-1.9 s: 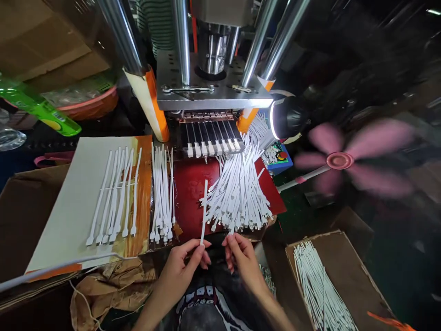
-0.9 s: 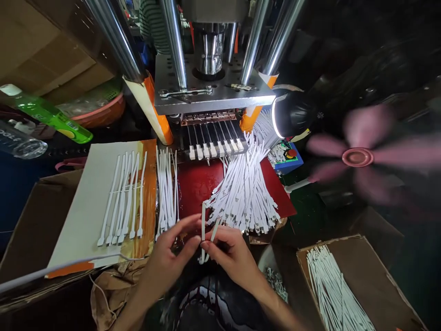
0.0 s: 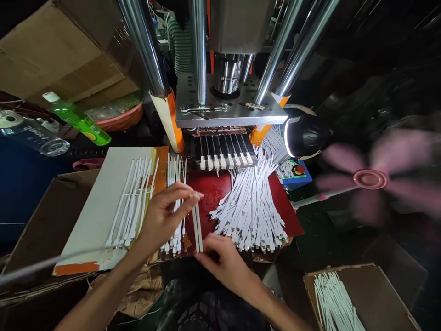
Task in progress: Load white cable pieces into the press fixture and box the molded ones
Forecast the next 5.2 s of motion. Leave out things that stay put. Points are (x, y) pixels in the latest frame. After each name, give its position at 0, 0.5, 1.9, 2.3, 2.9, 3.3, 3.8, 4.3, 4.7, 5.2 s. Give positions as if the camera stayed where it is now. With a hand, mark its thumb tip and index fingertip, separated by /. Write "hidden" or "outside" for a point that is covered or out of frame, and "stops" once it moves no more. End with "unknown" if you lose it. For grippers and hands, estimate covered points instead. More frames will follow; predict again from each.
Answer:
white cable piece: (195, 226) (210, 151) hidden hidden (202, 146) stops
white cable piece: (199, 226) (213, 150) hidden hidden (209, 146) stops
white cable piece: hidden hidden hidden hidden (182, 264) (202, 226) (212, 260) (219, 219) (217, 225) (202, 200)
white cable piece: hidden hidden hidden hidden hidden hidden (216, 254) (222, 229) (227, 235) (207, 203)
left hand: (199, 196)/(205, 197) (197, 142)/(198, 138) (209, 147)/(208, 141) unknown
right hand: (195, 253)/(202, 262) (203, 146)/(216, 153) (213, 138)/(208, 136) (212, 147)/(208, 146) (204, 276)/(205, 277) (219, 248)/(222, 244) (216, 323)/(214, 309) (213, 239)/(210, 251) (216, 229)/(213, 229) (201, 239)/(203, 247)

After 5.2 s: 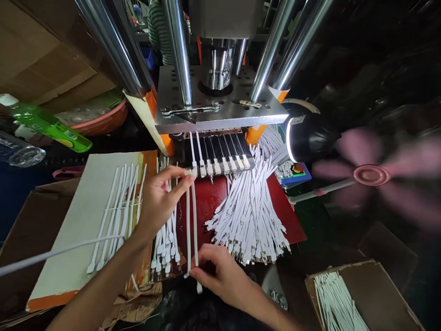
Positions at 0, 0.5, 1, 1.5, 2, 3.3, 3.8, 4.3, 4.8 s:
white cable piece: (188, 228) (210, 146) (211, 140) (209, 146) (207, 152) stops
white cable piece: (195, 228) (216, 145) (218, 141) (216, 147) (214, 152) stops
white cable piece: hidden hidden hidden hidden hidden (217, 234) (217, 266) (208, 260) (204, 273)
white cable piece: hidden hidden hidden hidden hidden (241, 269) (221, 254) (218, 259) (217, 268)
left hand: (195, 177)/(192, 181) (199, 149)/(199, 138) (214, 175)/(217, 161) (214, 152)/(211, 140) (205, 148)/(208, 142) (223, 240)/(231, 240) (221, 284)/(231, 284) (211, 238)/(216, 237) (207, 244)/(210, 250)
right hand: (194, 261)/(196, 269) (209, 146)/(217, 152) (208, 141)/(212, 144) (219, 140)/(210, 137) (219, 136)/(215, 134) (247, 274)/(248, 284) (218, 251)/(218, 262) (216, 256)/(207, 256) (202, 254)/(197, 258)

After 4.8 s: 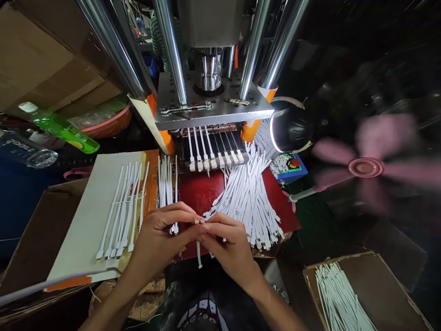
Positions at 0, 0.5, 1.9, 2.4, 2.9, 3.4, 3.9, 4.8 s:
white cable piece: (198, 245) (206, 191) hidden (217, 144) stops
white cable piece: (209, 239) (211, 189) hidden (223, 143) stops
white cable piece: hidden hidden hidden hidden (175, 191) (176, 228) (208, 227) (220, 237)
left hand: (202, 223)/(204, 226) (207, 156)/(205, 160) (230, 155)/(225, 140) (218, 133)/(221, 132) (161, 246)/(162, 236) (168, 253)/(176, 240) (213, 234)/(222, 235) (223, 235)/(228, 237)
right hand: (197, 231)/(194, 235) (212, 226)/(221, 236) (229, 140)/(222, 135) (226, 129)/(221, 127) (185, 237)/(181, 240) (194, 266)/(193, 267) (233, 229)/(238, 239) (217, 247)/(221, 264)

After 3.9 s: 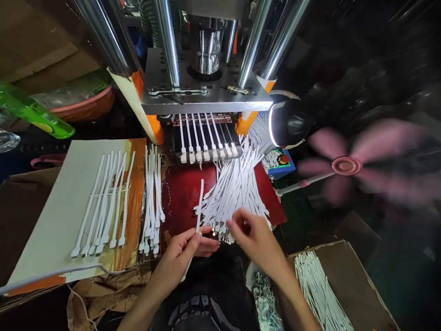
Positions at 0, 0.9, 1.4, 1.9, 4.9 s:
white cable piece: (198, 221) (211, 232) (202, 227) (202, 203) (222, 136)
white cable piece: hidden (213, 236) (204, 226) (205, 202) (228, 136)
left hand: (204, 228)/(213, 229) (215, 229)/(220, 232) (209, 229)/(222, 229) (205, 154)/(202, 164) (179, 250)/(181, 258)
right hand: (224, 223)/(229, 232) (208, 241)/(212, 259) (203, 233)/(204, 245) (204, 246)/(212, 255) unknown

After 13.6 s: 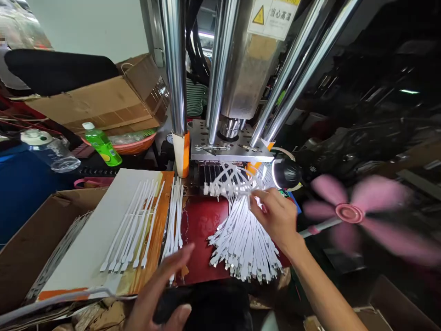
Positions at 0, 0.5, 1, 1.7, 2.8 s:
bunch of molded white cables: (233, 182) (227, 293) (242, 318) (136, 219) (139, 219)
left hand: (187, 293)/(181, 240) (240, 315)/(253, 330) outside (115, 261)/(116, 243) (206, 254)/(213, 264)
right hand: (248, 194)/(246, 195) (247, 260)/(241, 265) outside (136, 196)/(142, 202) (231, 238)/(233, 246)

